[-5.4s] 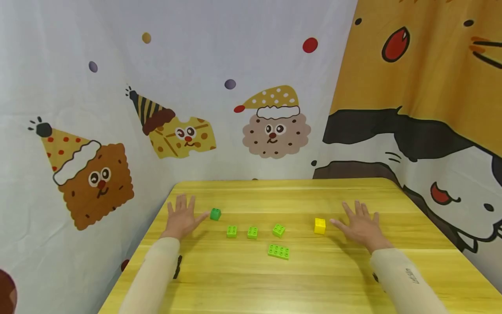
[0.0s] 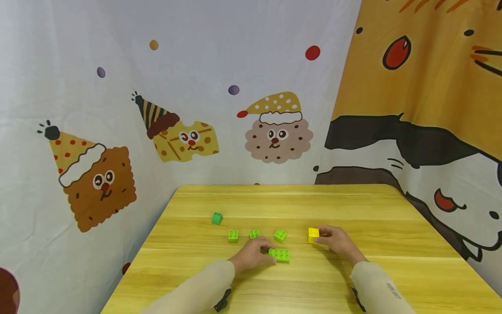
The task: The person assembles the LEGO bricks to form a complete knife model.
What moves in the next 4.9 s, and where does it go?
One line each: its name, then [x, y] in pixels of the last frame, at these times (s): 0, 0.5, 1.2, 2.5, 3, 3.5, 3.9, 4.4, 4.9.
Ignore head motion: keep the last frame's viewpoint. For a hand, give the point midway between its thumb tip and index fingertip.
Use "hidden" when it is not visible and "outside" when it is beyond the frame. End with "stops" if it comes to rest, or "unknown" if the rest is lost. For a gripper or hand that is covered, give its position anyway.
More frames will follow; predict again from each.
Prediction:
yellow square brick: [313, 235] [303, 238] [293, 241] [283, 245] stops
long lime green brick: [279, 255] [278, 252] [272, 241] [276, 234] [281, 237] stops
left hand: [278, 257] [277, 255] [271, 244] [275, 236] [280, 240] stops
right hand: [317, 236] [306, 238] [296, 242] [284, 245] stops

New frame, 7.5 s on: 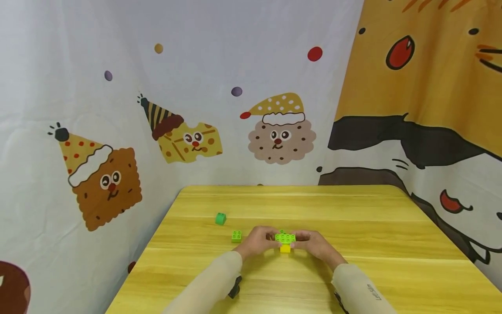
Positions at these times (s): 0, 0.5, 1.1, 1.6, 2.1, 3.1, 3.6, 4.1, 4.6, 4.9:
left hand: [283, 241] [282, 241] [281, 241] [281, 241] [276, 236] [243, 222] [236, 228] [237, 233] [238, 235] [237, 237]

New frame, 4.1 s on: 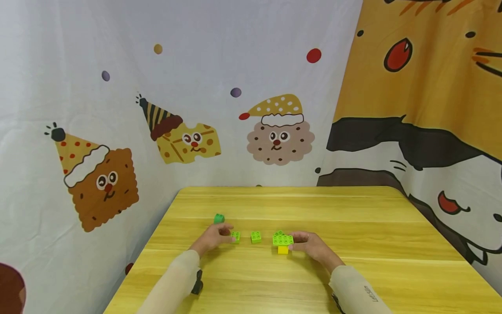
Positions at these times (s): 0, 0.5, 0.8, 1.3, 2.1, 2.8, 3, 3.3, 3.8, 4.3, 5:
small lime green square brick: [235, 237] [235, 237] [235, 237] [235, 235] [244, 225] [255, 221] [260, 221] [267, 221] [275, 223] [279, 228] [282, 233]
left hand: [235, 234] [236, 237] [236, 238] [236, 238] [244, 227] [256, 222] [261, 223] [268, 224] [276, 226] [280, 231] [283, 238]

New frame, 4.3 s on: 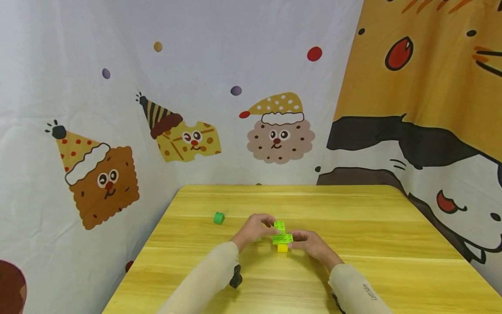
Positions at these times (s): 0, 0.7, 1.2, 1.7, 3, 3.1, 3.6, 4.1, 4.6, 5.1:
left hand: [280, 229] [283, 236] [284, 237] [285, 237] [285, 237] [285, 237] [285, 237] [267, 221] [254, 225] [252, 232]

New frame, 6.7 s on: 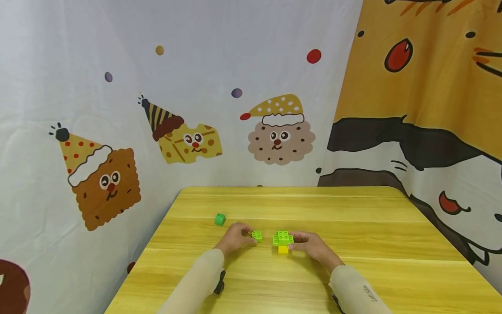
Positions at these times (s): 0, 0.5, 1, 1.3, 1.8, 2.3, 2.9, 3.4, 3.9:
small lime green square brick: [256, 235] [256, 233] [258, 226] [261, 224] [265, 222] [271, 221] [279, 225] [282, 229] [283, 231]
left hand: [256, 239] [256, 235] [259, 228] [261, 225] [266, 223] [272, 223] [280, 227] [283, 232] [284, 234]

